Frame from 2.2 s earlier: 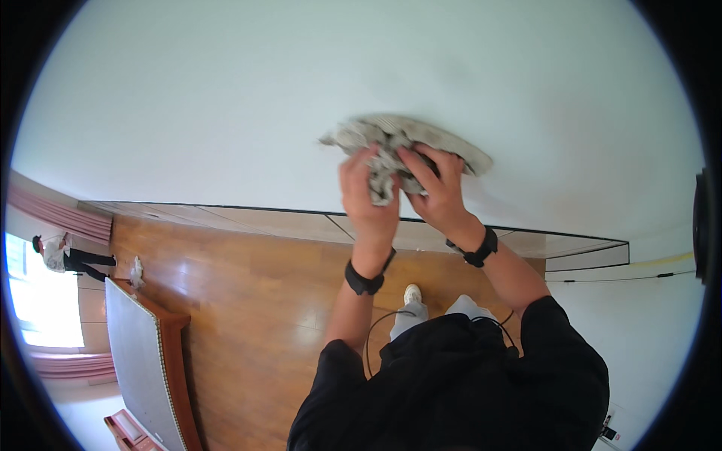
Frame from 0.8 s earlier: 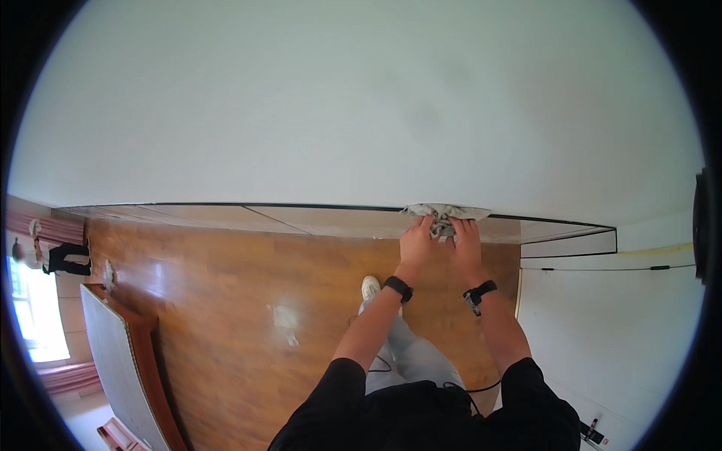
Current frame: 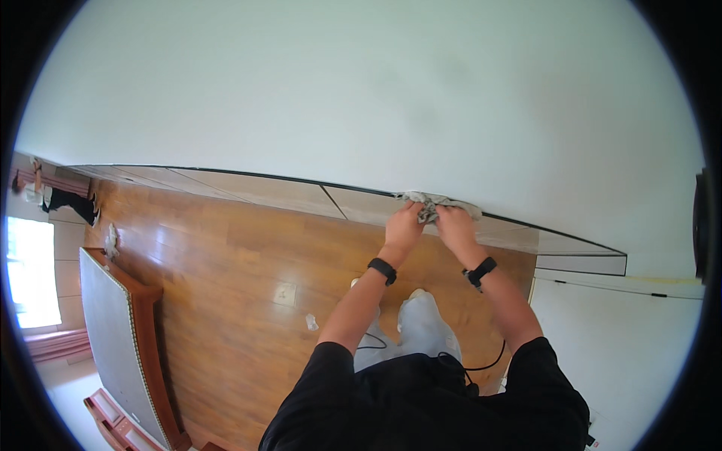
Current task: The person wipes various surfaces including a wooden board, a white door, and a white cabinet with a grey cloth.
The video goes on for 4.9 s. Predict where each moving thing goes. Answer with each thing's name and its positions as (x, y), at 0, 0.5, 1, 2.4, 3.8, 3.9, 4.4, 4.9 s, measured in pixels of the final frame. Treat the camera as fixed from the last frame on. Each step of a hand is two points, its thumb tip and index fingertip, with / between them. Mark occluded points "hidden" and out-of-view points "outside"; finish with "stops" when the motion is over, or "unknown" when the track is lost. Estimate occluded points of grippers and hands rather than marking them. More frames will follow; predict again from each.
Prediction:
grey cloth: (433, 206) (406, 203) (435, 214) (421, 198) (477, 196) (479, 188) (373, 149) (431, 162)
left hand: (424, 219)/(422, 207) (397, 221)/(391, 208) (421, 227)/(423, 219) (412, 210)/(411, 203) (451, 215)/(473, 205) (456, 206)/(474, 195) (348, 176)/(343, 162) (407, 178)/(408, 166)
right hand: (441, 219)/(439, 213) (413, 222)/(409, 208) (434, 227)/(441, 219) (418, 211)/(423, 205) (471, 210)/(484, 205) (474, 204)/(487, 197) (371, 185)/(365, 167) (426, 191)/(429, 178)

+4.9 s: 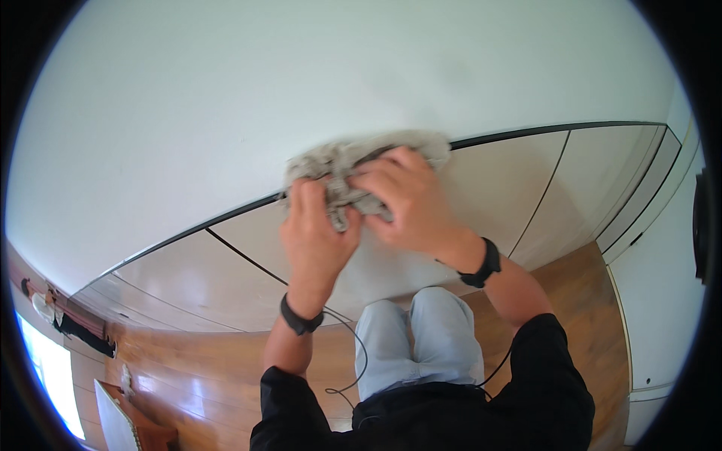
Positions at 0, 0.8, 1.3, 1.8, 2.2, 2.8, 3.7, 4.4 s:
grey cloth: (355, 163) (432, 177) (357, 247) (257, 271) (192, 245) (207, 225) (192, 242) (273, 287)
left hand: (343, 205)/(328, 182) (422, 219)/(431, 189) (341, 276)/(334, 261) (254, 293)/(234, 278) (196, 272)/(174, 258) (214, 258)/(189, 233) (203, 267)/(176, 252) (270, 311)/(261, 294)
right hand: (376, 210)/(361, 182) (439, 218)/(457, 184) (349, 271)/(359, 247) (268, 293)/(247, 279) (207, 273)/(181, 256) (230, 255)/(203, 237) (219, 271)/(192, 251) (283, 311)/(270, 293)

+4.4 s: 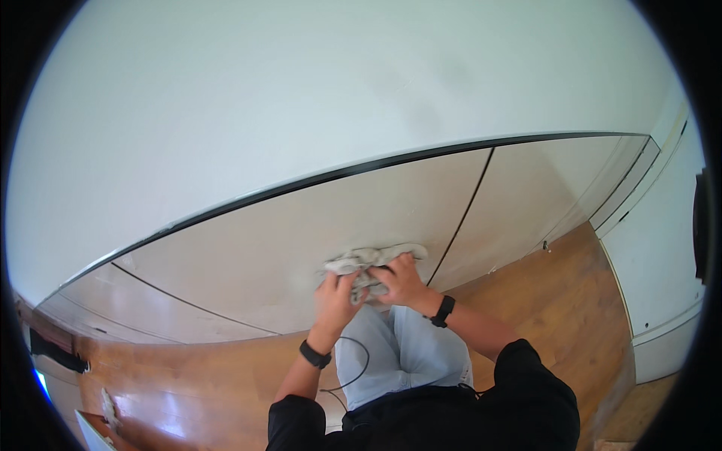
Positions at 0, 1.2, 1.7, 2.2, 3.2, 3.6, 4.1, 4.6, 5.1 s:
grey cloth: (368, 263) (351, 270) (182, 207) (165, 235) (178, 105) (152, 68) hidden (116, 166) (153, 271)
left hand: (363, 292)/(360, 271) (349, 295)/(340, 277) (184, 245)/(161, 222) (174, 262)/(148, 250) (176, 168)/(131, 123) (141, 112)/(117, 73) unknown
right hand: (373, 291)/(369, 270) (353, 296)/(351, 277) (205, 248)/(177, 228) (184, 267)/(164, 254) (190, 158)/(149, 115) (158, 131)/(133, 85) unknown

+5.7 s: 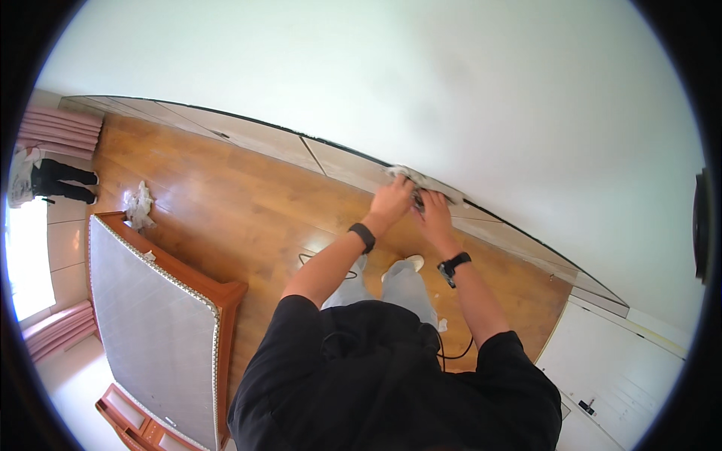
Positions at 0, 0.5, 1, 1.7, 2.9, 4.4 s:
grey cloth: (420, 184) (446, 191) (359, 155) (392, 176) (484, 230) (529, 147)
left hand: (411, 199)/(411, 185) (435, 210)/(435, 199) (356, 174)/(349, 161) (384, 192)/(378, 181) (467, 240)/(474, 226) (495, 176)/(524, 146)
right hand: (415, 210)/(419, 191) (440, 211)/(445, 198) (361, 181)/(362, 163) (388, 203)/(388, 188) (467, 249)/(480, 235) (481, 164)/(535, 147)

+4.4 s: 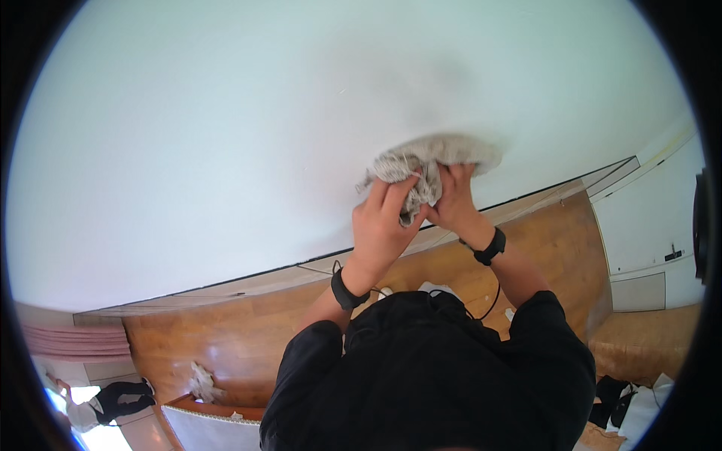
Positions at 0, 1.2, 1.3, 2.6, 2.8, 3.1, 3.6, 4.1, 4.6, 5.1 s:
grey cloth: (424, 166) (362, 254) (368, 253) (432, 194) (392, 179) (442, 121) (440, 208) (424, 237) (417, 238) (375, 249)
left hand: (417, 205)/(411, 176) (358, 267)/(347, 260) (365, 264)/(353, 257) (427, 222)/(411, 206) (384, 212)/(365, 201) (431, 156)/(420, 139) (436, 225)/(431, 217) (419, 251)/(411, 241) (408, 254)/(402, 243) (374, 267)/(364, 255)
right hand: (411, 200)/(429, 160) (373, 272)/(359, 262) (379, 270)/(366, 260) (426, 221)/(418, 201) (399, 217)/(383, 191) (436, 166)/(441, 132) (434, 235)/(435, 212) (423, 263)/(423, 239) (414, 259)/(414, 239) (382, 271)/(375, 250)

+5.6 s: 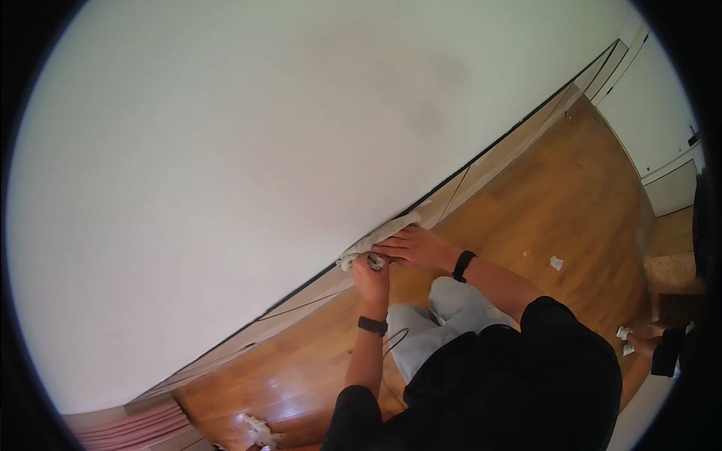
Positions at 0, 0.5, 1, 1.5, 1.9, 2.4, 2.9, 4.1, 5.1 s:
grey cloth: (377, 242) (378, 246) (354, 252) (415, 182) (435, 195) (414, 191) (438, 192) (344, 269) (371, 223)
left hand: (383, 257)/(366, 251) (380, 258)/(369, 259) (354, 262)/(343, 265) (424, 198)/(420, 192) (441, 212)/(437, 205) (424, 206)/(420, 198) (443, 212)/(439, 199) (343, 279)/(336, 281) (373, 245)/(362, 241)
right hand: (397, 259)/(373, 252) (386, 259)/(376, 256) (369, 264)/(351, 266) (414, 203)/(426, 185) (431, 216)/(440, 199) (418, 205)/(421, 190) (438, 211)/(444, 191) (357, 280)/(338, 279) (373, 240)/(365, 240)

